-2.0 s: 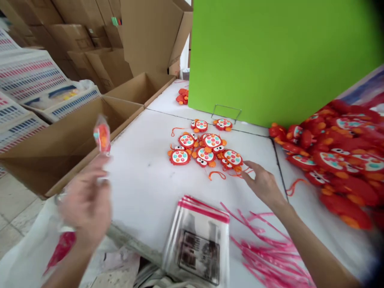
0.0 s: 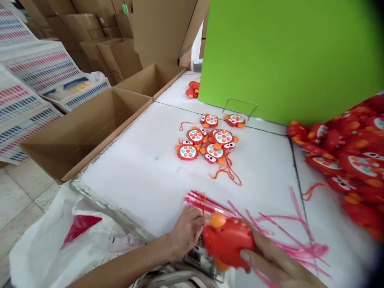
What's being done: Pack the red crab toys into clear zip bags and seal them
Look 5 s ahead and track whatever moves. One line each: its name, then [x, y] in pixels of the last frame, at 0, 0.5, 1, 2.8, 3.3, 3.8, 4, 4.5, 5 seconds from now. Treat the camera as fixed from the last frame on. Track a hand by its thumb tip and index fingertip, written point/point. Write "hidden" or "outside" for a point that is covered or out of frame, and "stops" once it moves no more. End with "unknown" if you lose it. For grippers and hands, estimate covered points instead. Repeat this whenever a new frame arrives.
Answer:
red crab toy: [229, 241] [217, 218] [218, 223] [209, 250] [210, 251] [190, 231] [111, 132] hidden hidden
clear zip bag: [204, 236] [205, 246] [204, 245] [213, 248] [208, 252] [188, 231] [105, 129] hidden hidden
red crab toy: [187, 151] [187, 151] [187, 151] [187, 151] [187, 151] [187, 151] [187, 151] [190, 153] [239, 226]
left hand: [206, 224]/[210, 227] [205, 231]/[206, 232] [194, 210]/[196, 217] [196, 213]/[195, 217] [193, 213]/[194, 214] [169, 202]/[167, 205] [110, 171]/[106, 168] [209, 226]/[210, 222] [204, 228]/[211, 218]
right hand: [240, 248]/[230, 227] [226, 230]/[225, 207] [232, 231]/[231, 205] unknown

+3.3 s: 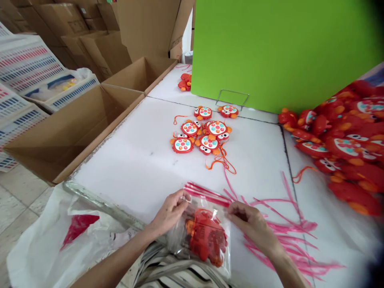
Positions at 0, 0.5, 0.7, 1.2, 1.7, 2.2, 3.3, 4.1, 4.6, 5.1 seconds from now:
red crab toy: [208, 236] [188, 220] [98, 126] hidden hidden hidden hidden hidden hidden hidden
clear zip bag: [203, 235] [188, 218] [99, 123] hidden hidden hidden hidden hidden hidden hidden
red crab toy: [182, 145] [182, 145] [182, 145] [185, 146] [234, 211] [229, 200] [207, 226] [204, 239] [205, 233] [206, 233]
clear zip bag: hidden [196, 222] [196, 222] [196, 222] [199, 226] [204, 235] [200, 232] [197, 239] [199, 231] [211, 236]
left hand: [191, 203]/[192, 204] [166, 195]/[164, 198] [102, 167]/[96, 164] [207, 215]/[208, 210] [202, 217]/[208, 207] [206, 216]/[209, 216] [194, 197]/[196, 201] [198, 201]/[201, 210] [193, 199]/[196, 207] [196, 202]/[196, 205]
right hand: [227, 212]/[228, 217] [240, 199]/[232, 197] [214, 169]/[208, 156] [188, 153]/[184, 141] [240, 210]/[235, 198] [235, 211]/[230, 194] [223, 214]/[217, 218] [202, 201]/[196, 202] [266, 211]/[267, 211] unknown

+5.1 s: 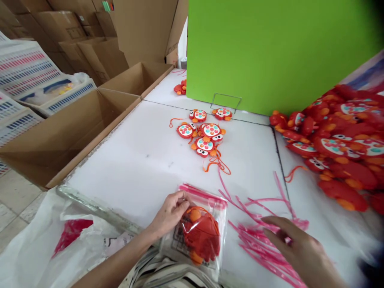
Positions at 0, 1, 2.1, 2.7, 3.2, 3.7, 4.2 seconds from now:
red crab toy: [211, 130] [211, 130] [222, 163] [222, 195] [218, 199] stops

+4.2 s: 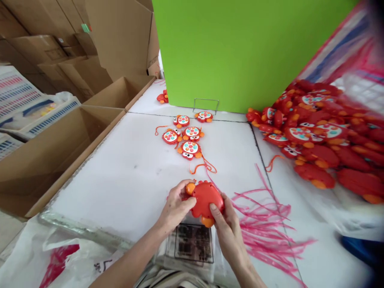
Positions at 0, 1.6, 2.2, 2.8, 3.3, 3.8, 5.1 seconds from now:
red crab toy: [206, 200] [207, 216] [205, 215] stops
thin hand tool: hidden hidden [244, 230] [238, 241] stops
left hand: [197, 199]/[198, 185] [205, 211]/[203, 201] [202, 212]/[201, 203] stops

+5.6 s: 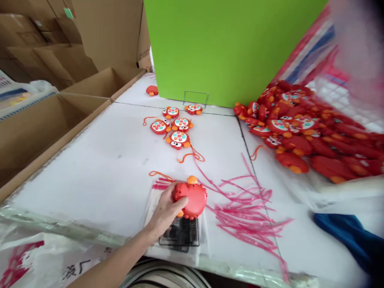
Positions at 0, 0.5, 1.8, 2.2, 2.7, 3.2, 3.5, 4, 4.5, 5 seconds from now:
red crab toy: [191, 199] [194, 192] [192, 181] [188, 194] [183, 211] [180, 223] [179, 219] [179, 224] [177, 229] [181, 223]
clear zip bag: [178, 226] [178, 226] hidden [175, 219] [174, 230] [174, 227] [175, 221] [176, 221] [176, 225] [179, 219]
left hand: [188, 198]/[188, 189] [184, 186]/[180, 170] unknown

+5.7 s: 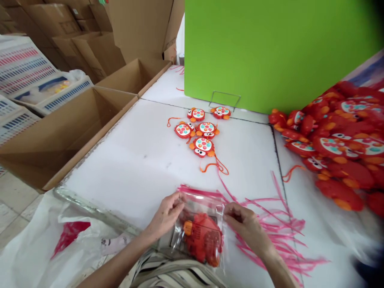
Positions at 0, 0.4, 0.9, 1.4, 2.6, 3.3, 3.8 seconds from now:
red crab toy: [203, 238] [202, 240] [84, 121] hidden hidden hidden hidden
clear zip bag: [200, 232] [203, 235] [83, 120] hidden hidden hidden hidden
pile of pink plastic strips: [276, 238] [276, 238] [276, 238] [276, 238] [295, 254] [303, 251] [295, 249]
left hand: [187, 204]/[187, 206] [185, 212]/[183, 214] [107, 150]/[102, 140] [210, 192]/[222, 188] [235, 200]/[233, 203] [269, 182]/[272, 182] [265, 219]/[267, 201]
right hand: [224, 213]/[224, 219] [235, 212]/[228, 211] [257, 198]/[250, 192] [281, 191]/[277, 191] [275, 204]/[266, 194] [289, 212]/[277, 200] [282, 214]/[273, 200]

